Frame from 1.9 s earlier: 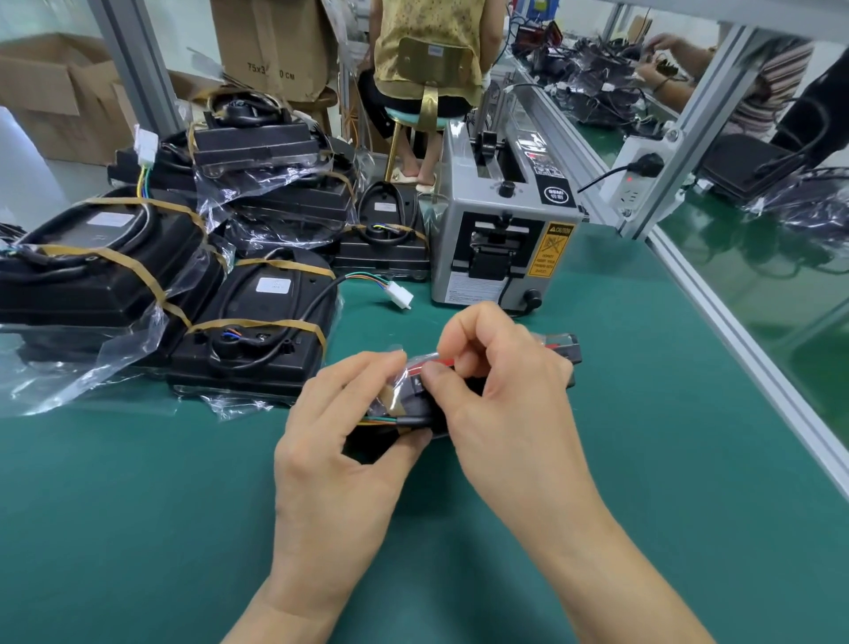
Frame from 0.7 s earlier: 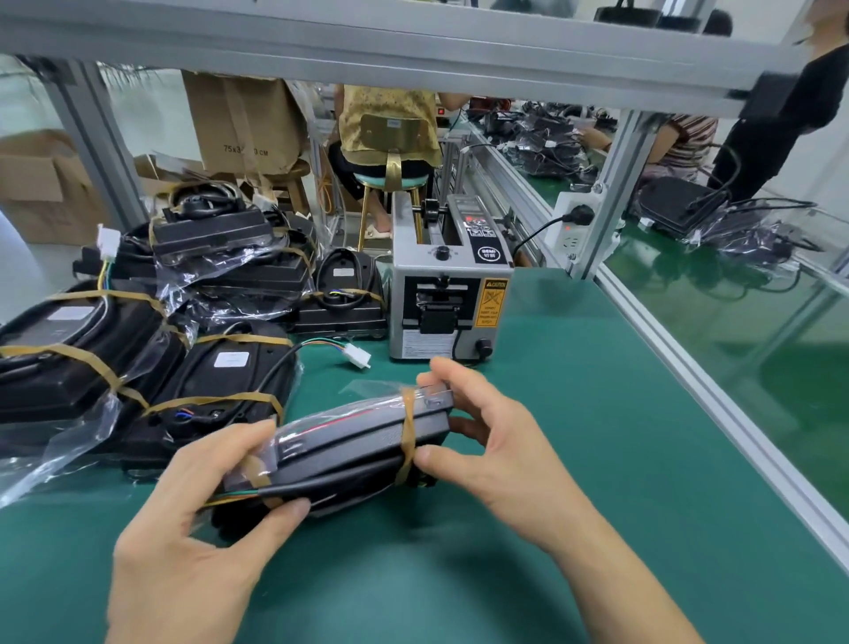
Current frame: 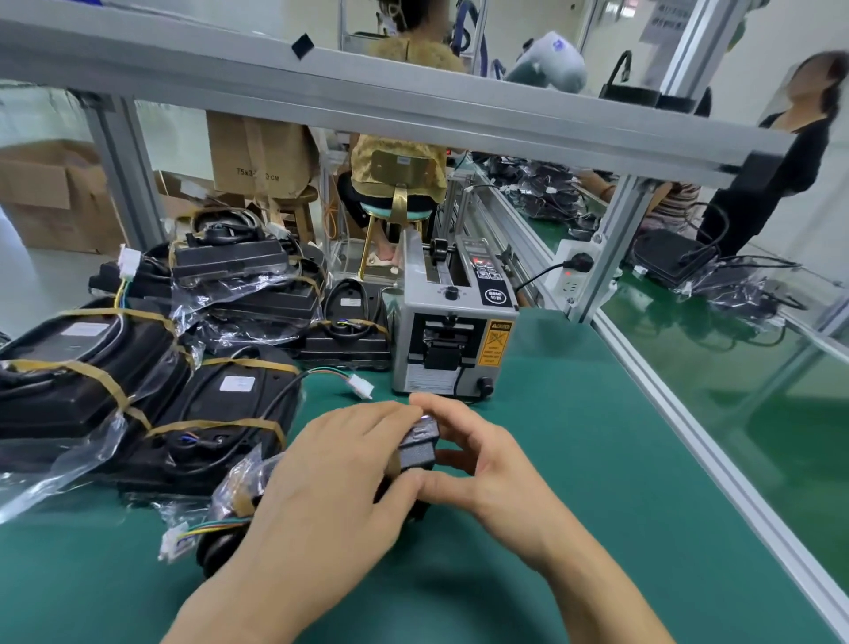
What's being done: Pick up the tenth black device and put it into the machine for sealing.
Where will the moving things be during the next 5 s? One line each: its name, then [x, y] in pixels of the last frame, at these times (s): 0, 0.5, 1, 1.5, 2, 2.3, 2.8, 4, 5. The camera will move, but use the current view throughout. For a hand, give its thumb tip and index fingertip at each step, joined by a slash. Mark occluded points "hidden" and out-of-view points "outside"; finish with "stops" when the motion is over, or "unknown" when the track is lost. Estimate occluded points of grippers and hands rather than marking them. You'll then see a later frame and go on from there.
black oval device with red face, plastic wrap and rubber bands: [325, 485] [319, 488] [317, 490] [315, 488] [320, 497] [321, 497] [323, 498] [362, 482] [365, 457]
left hand: [426, 483]/[441, 409] [422, 452]/[425, 401] [416, 453]/[417, 396] [410, 452]/[413, 407] [412, 465]/[412, 417] [412, 469]/[412, 417] [411, 471]/[417, 418] [414, 491]/[399, 393] [316, 471]/[309, 359]
right hand: [404, 485]/[403, 405] [456, 346]/[450, 353] [454, 331]/[459, 335] [432, 405]/[431, 421] [419, 426]/[435, 432] [430, 426]/[438, 419] [430, 429]/[432, 421] [406, 532]/[416, 415] [394, 480]/[392, 380]

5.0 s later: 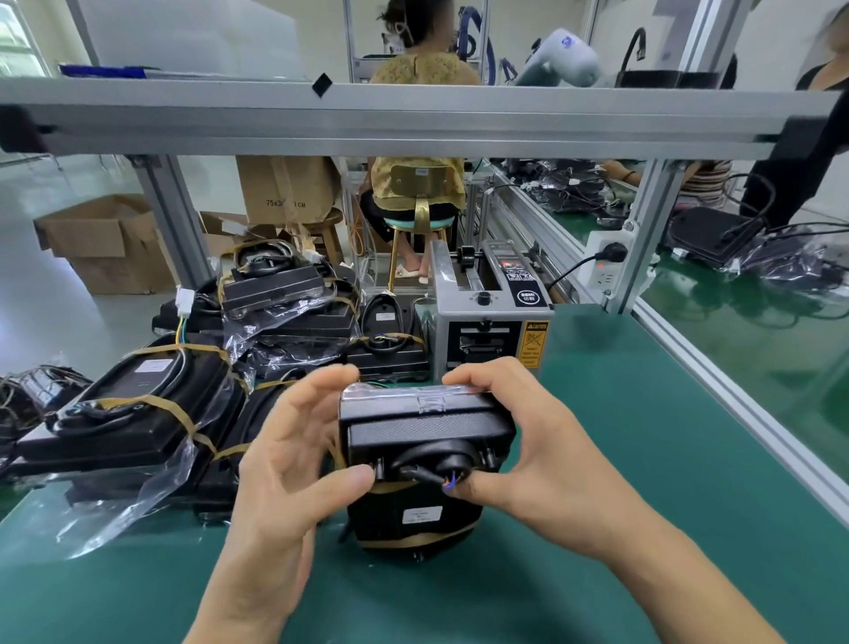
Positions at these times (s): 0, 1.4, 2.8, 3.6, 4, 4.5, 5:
black oval device with red face, plastic wrap and rubber bands: [418, 467] [404, 457] [429, 471] [427, 468] [428, 470] [392, 487] [396, 476]
left hand: [374, 483]/[357, 377] [433, 474]/[397, 401] [467, 499]/[428, 412] [465, 501]/[427, 415] [462, 503]/[427, 415] [413, 534]/[360, 430] [359, 579]/[321, 450]
right hand: [447, 488]/[437, 390] [497, 342]/[493, 354] [454, 403]/[473, 408] [454, 405]/[471, 395] [439, 402]/[463, 395] [486, 493]/[465, 401] [429, 512]/[417, 421]

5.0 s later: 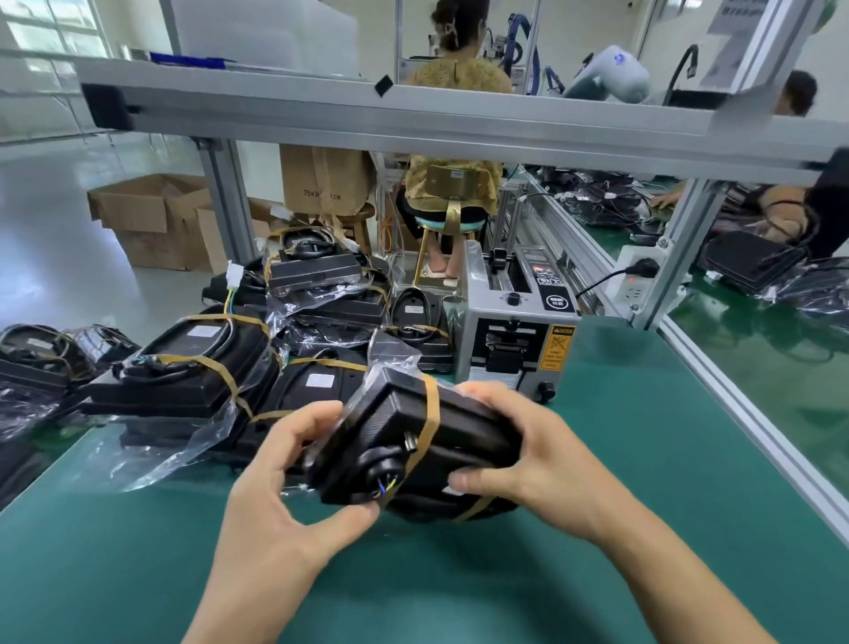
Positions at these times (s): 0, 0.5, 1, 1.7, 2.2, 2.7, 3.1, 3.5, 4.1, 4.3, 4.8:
black oval device with red face, plastic wrap and rubber bands: [422, 449] [460, 461] [462, 462] [474, 454] [469, 460] [475, 463] [471, 462] [472, 468] [474, 467] [469, 462] [475, 468]
left hand: [384, 533]/[358, 416] [431, 492]/[403, 403] [430, 484]/[406, 419] [434, 494]/[404, 424] [447, 494]/[408, 430] [444, 509]/[406, 432] [439, 494]/[413, 426] [436, 491]/[410, 427] [437, 497]/[408, 429] [437, 492]/[404, 428] [411, 495]/[401, 419]
right hand: [448, 487]/[443, 403] [481, 487]/[465, 413] [485, 489]/[458, 411] [512, 340]/[510, 360] [445, 359]/[448, 381] [398, 416]/[395, 424] [419, 413]/[407, 399] [411, 429]/[403, 402] [429, 431]/[409, 402] [512, 442]/[496, 391] [527, 497]/[526, 423]

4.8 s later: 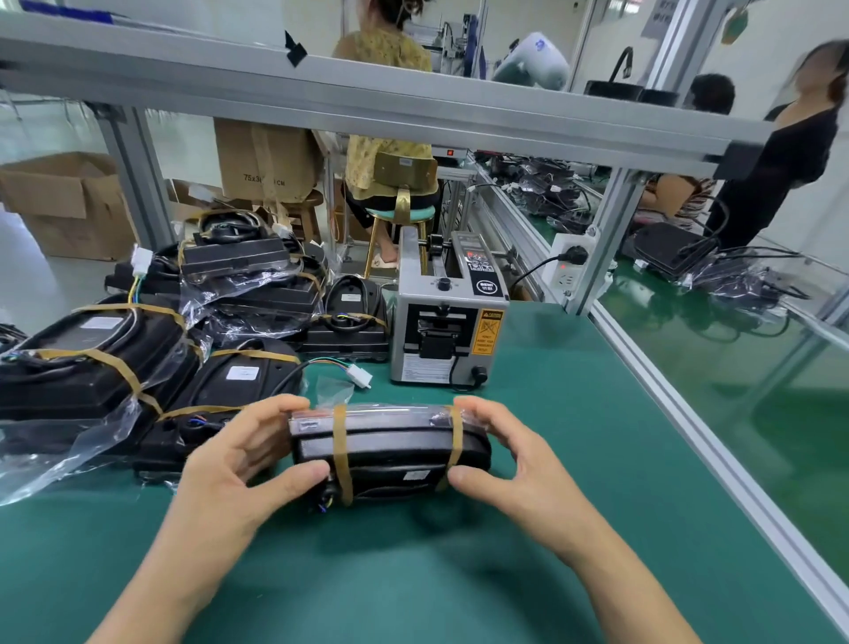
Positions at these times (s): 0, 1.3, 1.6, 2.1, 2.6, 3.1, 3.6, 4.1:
left hand: [323, 486]/[315, 408] [415, 376]/[417, 392] [413, 379]/[414, 391] [411, 383]/[414, 391] [428, 464]/[413, 419] [423, 463]/[412, 416] stops
right hand: [448, 480]/[449, 407] [444, 430]/[432, 408] [419, 413]/[419, 415] [423, 405]/[423, 418] [426, 395]/[428, 413] [453, 327]/[454, 337] [436, 321]/[442, 330] [424, 416]/[428, 402]

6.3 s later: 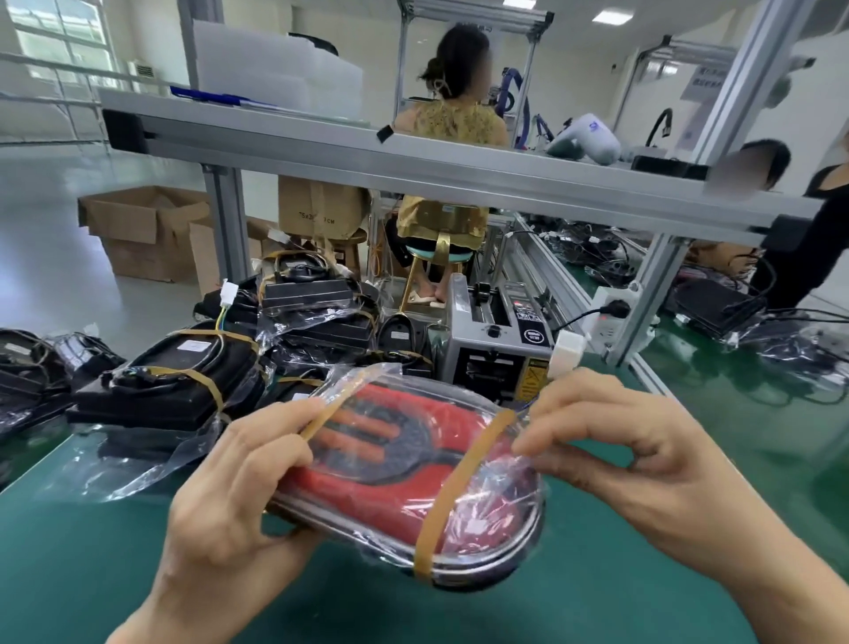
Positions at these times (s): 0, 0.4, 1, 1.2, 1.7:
black oval device with red face, plastic wrap and rubber bands: [405, 475] [395, 458] [389, 424] [329, 397] [296, 396]
left hand: [349, 476]/[308, 443] [367, 507]/[310, 447] [343, 506]/[326, 443] [299, 424]/[313, 423] [258, 400]/[249, 388]
right hand: [533, 452]/[516, 448] [526, 547]/[544, 403] [400, 535]/[376, 467] [358, 441]/[349, 469] [330, 392]/[318, 463]

